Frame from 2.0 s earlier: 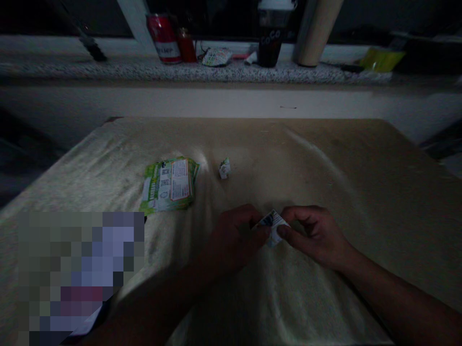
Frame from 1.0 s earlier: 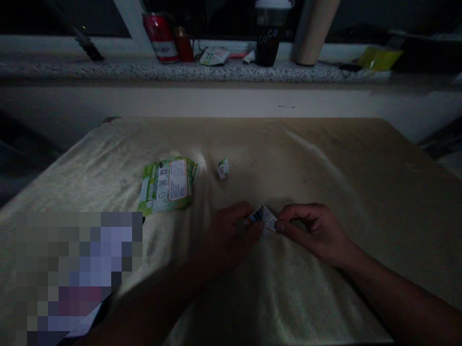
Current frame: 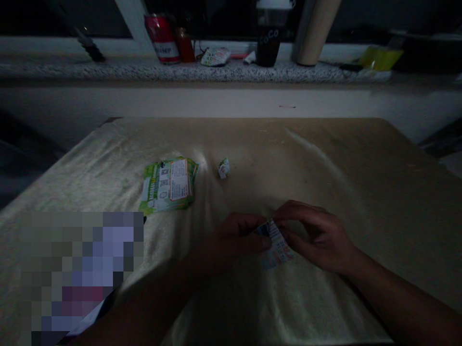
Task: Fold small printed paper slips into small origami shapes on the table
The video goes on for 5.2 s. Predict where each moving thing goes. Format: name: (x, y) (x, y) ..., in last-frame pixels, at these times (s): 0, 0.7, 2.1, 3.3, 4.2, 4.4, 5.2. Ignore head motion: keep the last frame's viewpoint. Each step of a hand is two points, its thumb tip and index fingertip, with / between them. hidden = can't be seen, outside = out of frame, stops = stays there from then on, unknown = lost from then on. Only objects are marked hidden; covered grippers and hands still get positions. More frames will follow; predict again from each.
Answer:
folded printed paper slip: (274, 244) (275, 235) (276, 218) (275, 210) (277, 213) (279, 213) (282, 213)
left hand: (277, 245)/(275, 245) (261, 227)/(265, 217) (263, 228)/(270, 223) (263, 221)/(264, 215) (271, 222)/(265, 216) (270, 223)/(274, 232) (267, 219)/(279, 234)
right hand: (282, 232)/(274, 222) (286, 226)/(281, 224) (288, 227)/(286, 220) (287, 220)/(289, 220) (288, 216)/(295, 226) (288, 217)/(295, 227) (291, 212)/(302, 227)

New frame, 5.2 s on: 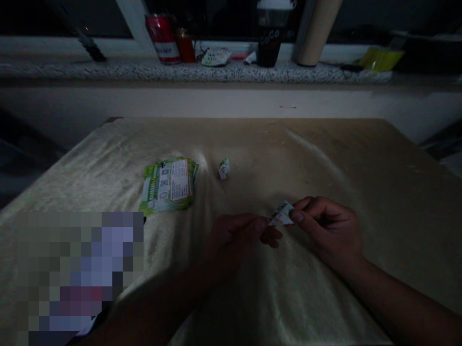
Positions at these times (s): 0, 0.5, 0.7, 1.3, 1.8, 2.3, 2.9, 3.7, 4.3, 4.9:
folded printed paper slip: (282, 214) (282, 216) (283, 216) (281, 219) (281, 220) (286, 218) (290, 221) (278, 218) (276, 223) (270, 220)
left hand: (267, 220)/(279, 235) (271, 226)/(282, 235) (271, 226)/(282, 239) (272, 230)/(278, 244) (274, 229)/(280, 248) (271, 227)/(273, 249) (275, 230)/(277, 252) (268, 228)/(268, 246) (272, 233)/(270, 243) (268, 230)/(266, 237)
right hand: (291, 213)/(302, 228) (289, 215)/(301, 229) (289, 215)/(300, 229) (287, 217)/(298, 230) (286, 217)/(298, 228) (277, 235)/(276, 230) (276, 238)/(280, 241) (277, 229)/(281, 234) (276, 234)/(281, 242) (279, 230)/(284, 243)

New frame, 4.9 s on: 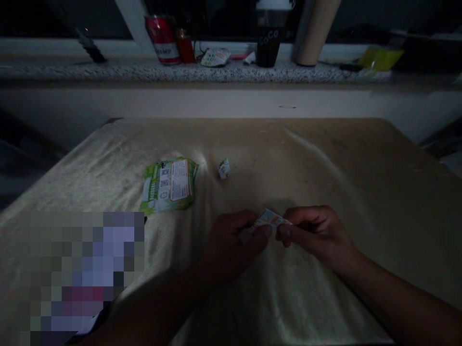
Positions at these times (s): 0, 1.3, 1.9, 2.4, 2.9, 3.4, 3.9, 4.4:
folded printed paper slip: (270, 219) (274, 221) (278, 220) (285, 219) (290, 220) (289, 219) (284, 220) (284, 220)
right hand: (280, 229)/(284, 242) (284, 224)/(284, 243) (292, 224)/(297, 251) (282, 226)/(282, 234) (275, 228)/(284, 242) (274, 232)/(281, 240) (274, 227)/(279, 235) (274, 228)/(279, 238)

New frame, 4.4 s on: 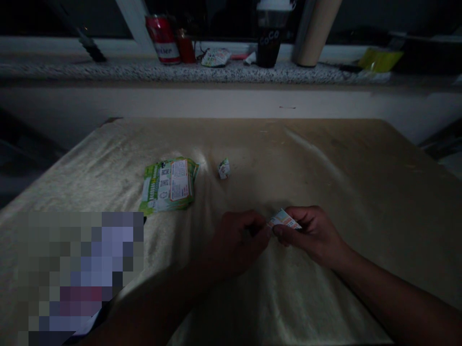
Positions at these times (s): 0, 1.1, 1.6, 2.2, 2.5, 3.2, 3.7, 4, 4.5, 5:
folded printed paper slip: (284, 220) (264, 217) (266, 216) (274, 218) (274, 219) (276, 221) (273, 220) stops
left hand: (271, 230)/(266, 242) (264, 224)/(264, 236) (268, 223)/(267, 223) (268, 229)/(271, 209) (272, 231)/(272, 213) (274, 234)/(275, 219) (268, 231)/(268, 216) stops
right hand: (274, 229)/(279, 238) (275, 230)/(278, 240) (279, 223)/(285, 237) (278, 224)/(280, 229) (278, 224)/(278, 230) (279, 224)/(277, 232) (276, 225)/(276, 232) (273, 226)/(274, 232) (273, 227)/(275, 231) (273, 228)/(268, 223)

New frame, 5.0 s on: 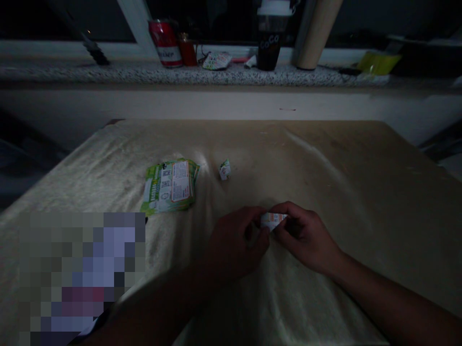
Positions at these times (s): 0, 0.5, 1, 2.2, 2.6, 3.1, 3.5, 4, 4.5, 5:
folded printed paper slip: (273, 220) (273, 225) (278, 232) (287, 259) (279, 242) (276, 235) (278, 232) stops
left hand: (266, 229)/(269, 215) (263, 222)/(267, 211) (274, 229)/(275, 222) (277, 264)/(296, 252) (273, 253)/(277, 251) (275, 253)/(281, 243) (278, 247)/(281, 243) (278, 244)/(280, 244) (278, 237)/(280, 240) (278, 243)/(277, 239)
right hand: (274, 229)/(269, 224) (272, 227)/(267, 224) (276, 231)/(270, 228) (277, 261)/(285, 263) (284, 244)/(272, 230) (283, 248)/(282, 247) (283, 242)/(282, 242) stops

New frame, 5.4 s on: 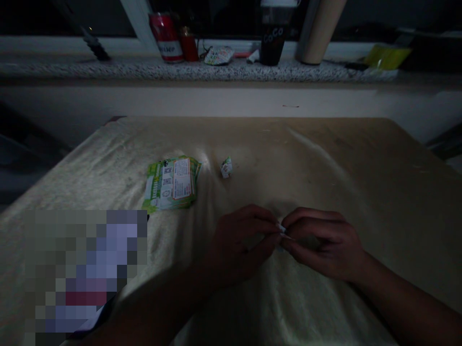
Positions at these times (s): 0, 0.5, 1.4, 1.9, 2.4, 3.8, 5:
left hand: (281, 238)/(288, 237) (273, 229)/(278, 228) (274, 226)/(278, 229) (275, 226)/(279, 228) (276, 229)/(279, 232) stops
right hand: (282, 243)/(284, 249) (276, 238)/(277, 223) (277, 232)/(276, 232) (279, 231)/(280, 232) (279, 230)/(280, 233) (276, 232)/(277, 238) (277, 237)/(285, 251)

